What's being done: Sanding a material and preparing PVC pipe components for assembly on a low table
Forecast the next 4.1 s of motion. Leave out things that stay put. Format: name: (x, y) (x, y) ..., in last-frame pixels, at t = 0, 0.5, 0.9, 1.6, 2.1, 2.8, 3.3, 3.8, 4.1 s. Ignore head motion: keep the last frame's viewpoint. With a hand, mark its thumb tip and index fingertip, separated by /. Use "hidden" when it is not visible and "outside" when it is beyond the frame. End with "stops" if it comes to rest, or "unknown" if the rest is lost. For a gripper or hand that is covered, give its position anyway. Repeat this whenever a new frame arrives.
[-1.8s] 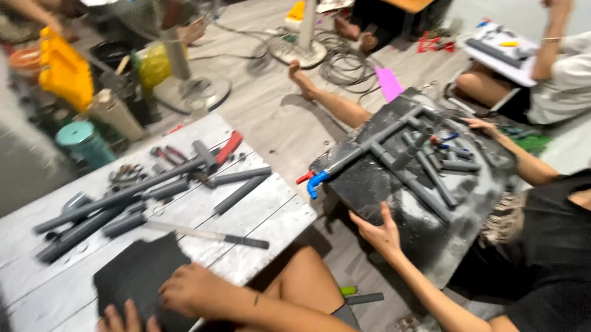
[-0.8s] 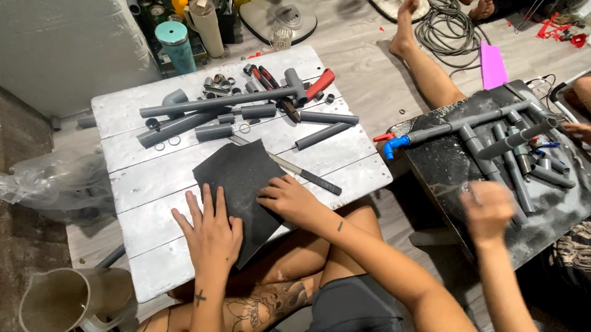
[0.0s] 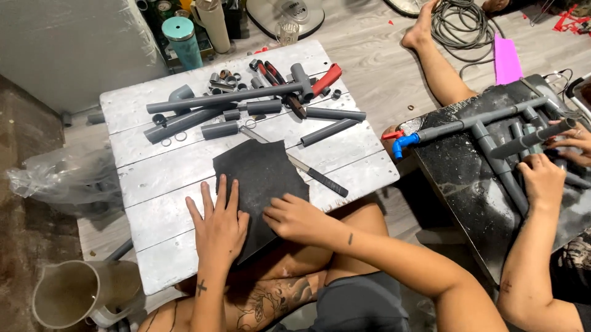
thin gray PVC ring: hidden (265, 193) (268, 202) hidden hidden (267, 213) hidden hidden hidden
left hand: (240, 212)/(236, 182) (234, 206)/(230, 189) (242, 208)/(235, 189) (244, 211)/(239, 187) (239, 213)/(232, 190) (238, 216)/(231, 193) (238, 213)/(231, 190) stops
right hand: (272, 213)/(271, 214) (267, 195)/(267, 186) (274, 200)/(275, 196) (282, 209)/(282, 212) (270, 203)/(273, 207) (267, 213)/(266, 213) (265, 216)/(265, 221) (271, 202)/(270, 210) (276, 206)/(274, 214)

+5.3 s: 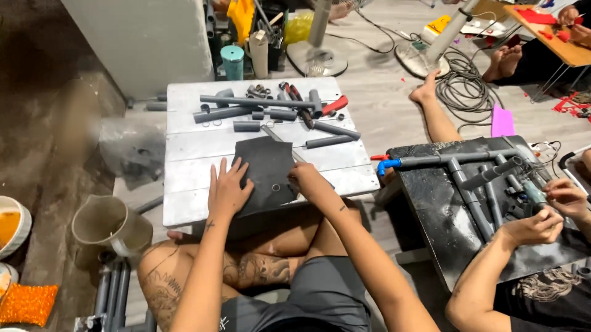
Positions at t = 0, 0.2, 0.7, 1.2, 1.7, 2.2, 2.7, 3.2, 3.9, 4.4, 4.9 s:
left hand: (248, 181)/(247, 166) (248, 180)/(246, 165) (248, 179)/(247, 163) (248, 178)/(247, 163) (248, 179)/(247, 164) (247, 179)/(246, 164) (248, 178)/(247, 163) (248, 174)/(249, 163) (247, 173)/(249, 162) (246, 174)/(248, 162) (207, 167)/(220, 178)
right hand: (288, 181)/(287, 182) (275, 186)/(276, 188) (270, 190)/(269, 195) (271, 188)/(270, 195) (275, 190)/(275, 195) (270, 189)/(269, 193) (277, 194)/(275, 199) (276, 195)/(275, 200) (262, 190)/(263, 195) (289, 190)/(287, 191) (296, 186)/(295, 183)

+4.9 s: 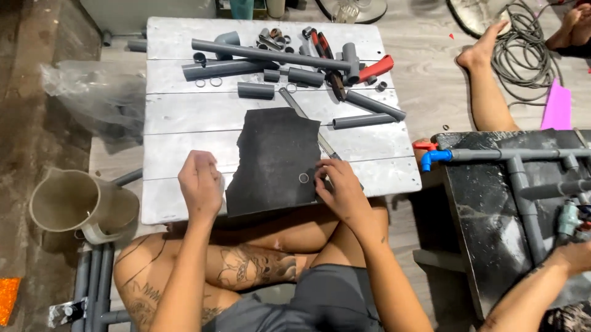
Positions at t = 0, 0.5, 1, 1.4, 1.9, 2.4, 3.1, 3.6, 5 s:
left hand: (201, 153)/(219, 169) (187, 155)/(208, 166) (244, 163)/(218, 142) (250, 157)/(242, 124) (269, 185)/(259, 158) (269, 185)/(258, 157) (268, 185)/(259, 157) (268, 183)/(258, 157) (260, 187)/(253, 155)
right hand: (318, 182)/(318, 178) (318, 191)/(313, 194) (363, 160)/(322, 133) (383, 168)/(363, 155) (308, 185)/(303, 185) (281, 169)/(279, 172) (282, 183)/(280, 186) (309, 177)/(299, 175) (283, 177)/(270, 161)

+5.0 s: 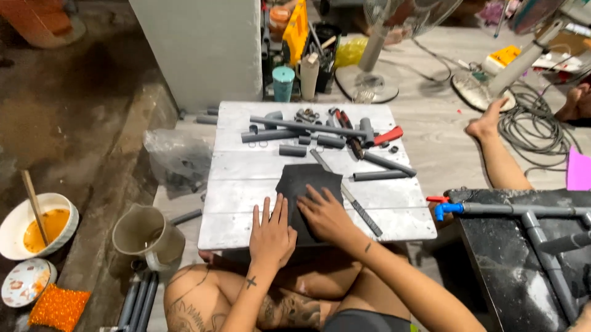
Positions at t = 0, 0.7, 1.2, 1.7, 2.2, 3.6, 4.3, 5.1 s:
black sandpaper sheet: (309, 200) (308, 202) (308, 202) (307, 203) (307, 201) (309, 195) (305, 197) (301, 187)
thin gray PVC ring: hidden (310, 199) (322, 211) hidden hidden hidden (306, 188) (299, 197)
left hand: (289, 226)/(286, 200) (289, 228)/(285, 201) (288, 227)/(285, 200) (288, 227)/(284, 200) (287, 228)/(283, 200) (289, 225)/(286, 197) (285, 225)/(282, 196) (292, 198)/(295, 200)
right hand: (309, 219)/(299, 206) (324, 223)/(309, 205) (332, 214)/(324, 213) (338, 225)/(330, 222) (309, 207)/(303, 208) (313, 217)/(309, 220) (309, 191)/(311, 190) (307, 196)/(307, 197)

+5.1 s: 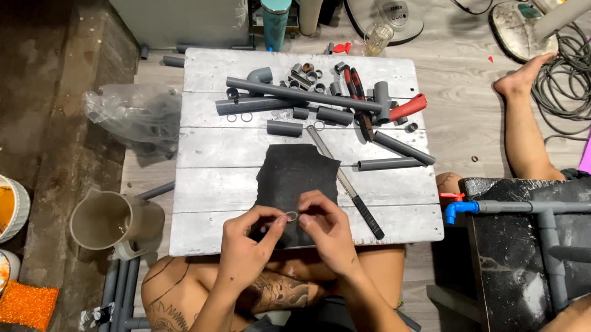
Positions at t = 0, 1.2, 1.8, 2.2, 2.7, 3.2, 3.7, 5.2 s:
left hand: (283, 219)/(286, 220) (264, 214)/(266, 208) (271, 210)/(269, 186) stops
right hand: (302, 216)/(302, 216) (294, 214)/(296, 201) (298, 205)/(293, 205) (292, 206)/(287, 204) (299, 215)/(294, 212) (312, 221)/(308, 217) (327, 209)/(319, 199) (303, 243)/(301, 214)

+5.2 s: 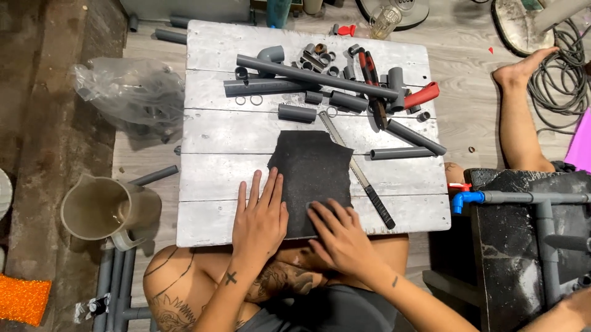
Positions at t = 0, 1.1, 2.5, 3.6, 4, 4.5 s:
thin gray PVC ring: hidden (304, 213) (306, 201) (323, 206) (329, 208) hidden
right hand: (312, 235)/(311, 206) (307, 218)/(310, 208) (307, 206)/(307, 198) (313, 222)/(309, 199) (333, 224)/(325, 210) (340, 223)/(328, 213)

